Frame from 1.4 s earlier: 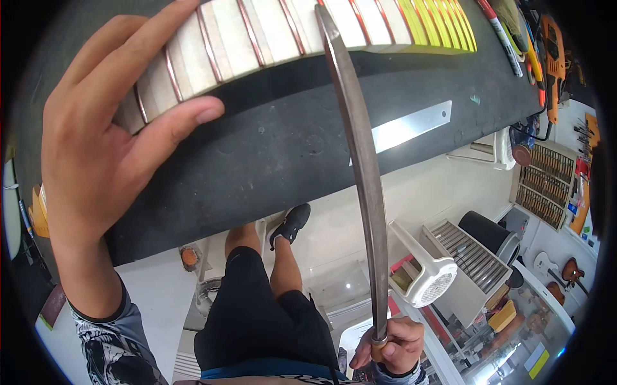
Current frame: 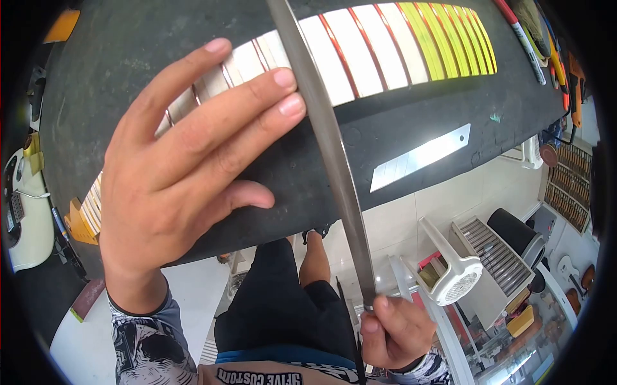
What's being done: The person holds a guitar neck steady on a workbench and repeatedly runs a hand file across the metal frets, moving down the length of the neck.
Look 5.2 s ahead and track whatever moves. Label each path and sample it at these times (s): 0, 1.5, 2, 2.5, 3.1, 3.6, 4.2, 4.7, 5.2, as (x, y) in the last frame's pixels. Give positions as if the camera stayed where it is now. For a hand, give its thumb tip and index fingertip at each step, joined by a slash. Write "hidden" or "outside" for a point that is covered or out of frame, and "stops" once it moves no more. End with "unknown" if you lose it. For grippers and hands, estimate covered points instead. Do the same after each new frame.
long metal hand file with wooden handle: (339, 173) (342, 170) (354, 119) (400, 192) (383, 201) (375, 206) (361, 207) (333, 91) (371, 203)
left hand: (265, 207)/(286, 109) (259, 208)/(283, 103) (258, 211)/(282, 102) (267, 207)/(291, 107) (273, 206)/(293, 110) (246, 167)/(236, 62) (240, 155)/(209, 56) (247, 162)/(212, 53) (272, 206)/(287, 102)
right hand: (369, 317)/(378, 292) (377, 318)/(383, 294) (364, 250)/(380, 179) (400, 337)/(411, 324) (390, 341)/(398, 332) (373, 348)/(384, 332) (377, 344)/(382, 336) (368, 231)/(380, 159) (392, 348)/(401, 338)

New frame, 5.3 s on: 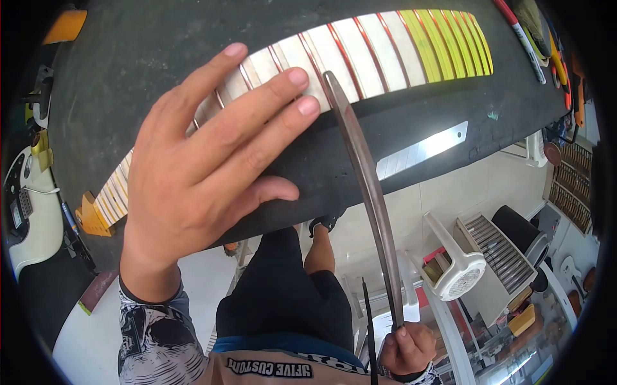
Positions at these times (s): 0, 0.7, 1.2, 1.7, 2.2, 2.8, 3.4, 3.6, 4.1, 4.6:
long metal hand file with wooden handle: (374, 200) (373, 184) (368, 157) (352, 119) (371, 152) (376, 175) (386, 198) (366, 133) (383, 167) (484, 165)
left hand: (283, 195)/(299, 103) (283, 200)/(300, 111) (283, 198)/(297, 111) (282, 196)/(296, 112) (282, 198)/(297, 109) (283, 196)/(299, 111) (285, 191)/(297, 113) (285, 191)/(295, 113) (285, 196)/(297, 117) (279, 192)/(295, 107)
right hand: (392, 338)/(400, 326) (388, 330)/(394, 317) (382, 311)/(391, 296) (374, 270)/(379, 238) (384, 310)/(392, 293) (386, 327)/(394, 314) (390, 335)/(395, 323) (374, 294)/(384, 264) (386, 322)/(393, 306) (409, 331)/(439, 309)

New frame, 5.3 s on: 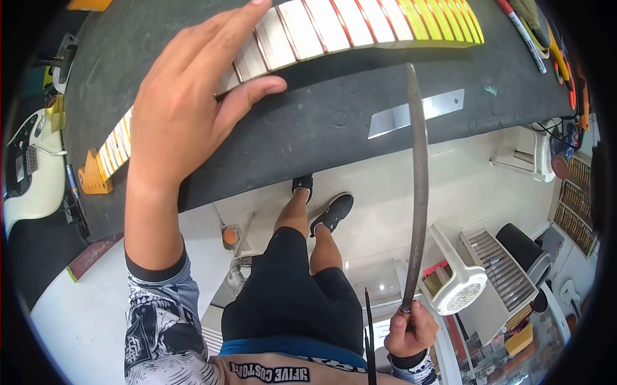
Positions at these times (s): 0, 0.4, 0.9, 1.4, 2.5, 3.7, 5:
long metal hand file with wooden handle: (420, 193) (407, 178) (376, 177) (366, 133) (388, 137) (376, 185) (394, 165)
left hand: (276, 84)/(279, 4) (287, 95)/(300, 20) (276, 119)/(306, 61) (281, 125)/(305, 60) (289, 110)/(307, 35) (291, 129)/(318, 52) (298, 126)/(317, 57)
right hand: (396, 316)/(413, 300) (386, 322)/(401, 307) (382, 320)/(387, 306) (369, 282)/(377, 252) (388, 285)/(404, 253) (389, 330)/(400, 318) (389, 316)/(399, 299)

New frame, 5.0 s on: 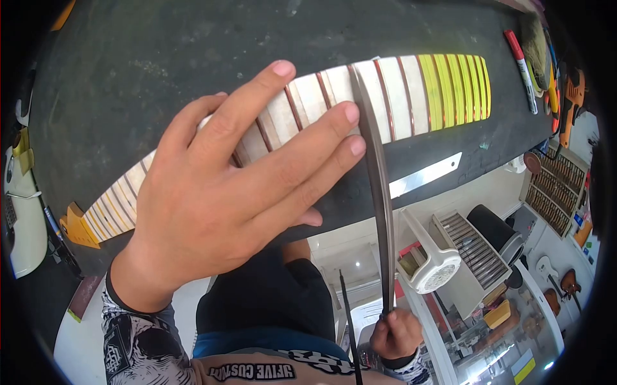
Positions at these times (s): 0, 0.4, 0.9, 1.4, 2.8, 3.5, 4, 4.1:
long metal hand file with wooden handle: (380, 193) (377, 157) (389, 199) (392, 194) (383, 202) (359, 212) (362, 145) (362, 154)
left hand: (313, 213)/(335, 144) (312, 216)/(335, 143) (301, 203)/(334, 138) (301, 215)/(344, 139) (315, 212)/(353, 136) (302, 222)/(336, 144) (310, 225)/(337, 139) (310, 226)/(336, 138)
right hand: (379, 321)/(388, 312) (381, 300)/(395, 281) (375, 323)/(384, 313) (380, 318)/(388, 309) (374, 319)/(389, 309) (373, 330)/(382, 321) (380, 278)/(389, 241) (377, 287)/(388, 257)

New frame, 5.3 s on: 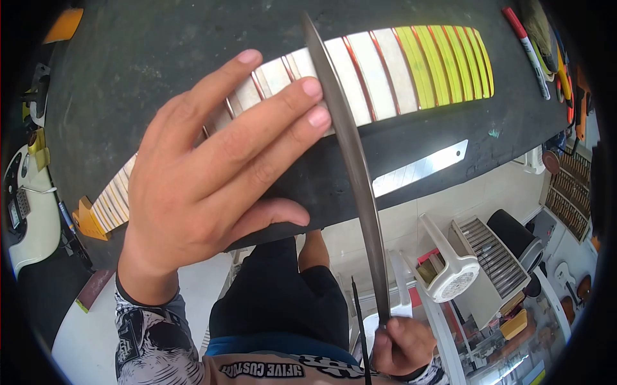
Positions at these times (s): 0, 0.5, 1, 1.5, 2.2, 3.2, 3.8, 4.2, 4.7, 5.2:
long metal hand file with wooden handle: (361, 183) (364, 201) (348, 168) (391, 197) (363, 205) (376, 219) (368, 197) (367, 203) (376, 168) (375, 184)
left hand: (294, 220)/(309, 115) (293, 218)/(308, 111) (294, 215)/(310, 108) (262, 184)/(292, 112) (297, 210)/(322, 124) (296, 208)/(317, 123) (297, 209)/(320, 124) (297, 209)/(323, 122) stops
right hand: (384, 331)/(392, 316) (379, 333)/(386, 323) (366, 300)/(374, 273) (383, 335)/(393, 324) (376, 332)/(384, 324) (380, 337)/(387, 328) (380, 326)/(386, 317) (381, 326)/(387, 317) (385, 265)/(398, 215) (380, 320)/(389, 307)

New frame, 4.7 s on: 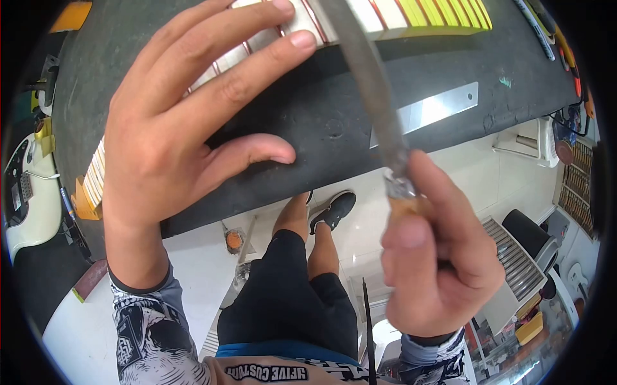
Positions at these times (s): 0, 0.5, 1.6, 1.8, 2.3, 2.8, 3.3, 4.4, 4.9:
long metal hand file with wooden handle: (374, 91) (384, 156) (375, 143) (377, 178) (374, 140) (349, 90) (421, 162) (391, 149) (396, 161)
left hand: (286, 158)/(304, 38) (289, 157)/(305, 39) (276, 164)/(296, 46) (275, 165)/(298, 45) (273, 161)/(291, 41) (274, 158)/(287, 37) (278, 159)/(299, 44) (283, 163)/(306, 52) (270, 139)/(293, 47)
right hand: (400, 225)/(411, 154) (393, 319)/(404, 302) (398, 322)/(409, 301) (400, 342)/(409, 329) (405, 323)/(414, 301) (388, 272)/(400, 224) (414, 338)/(433, 322) (400, 317)/(410, 300) (399, 324)/(409, 309)

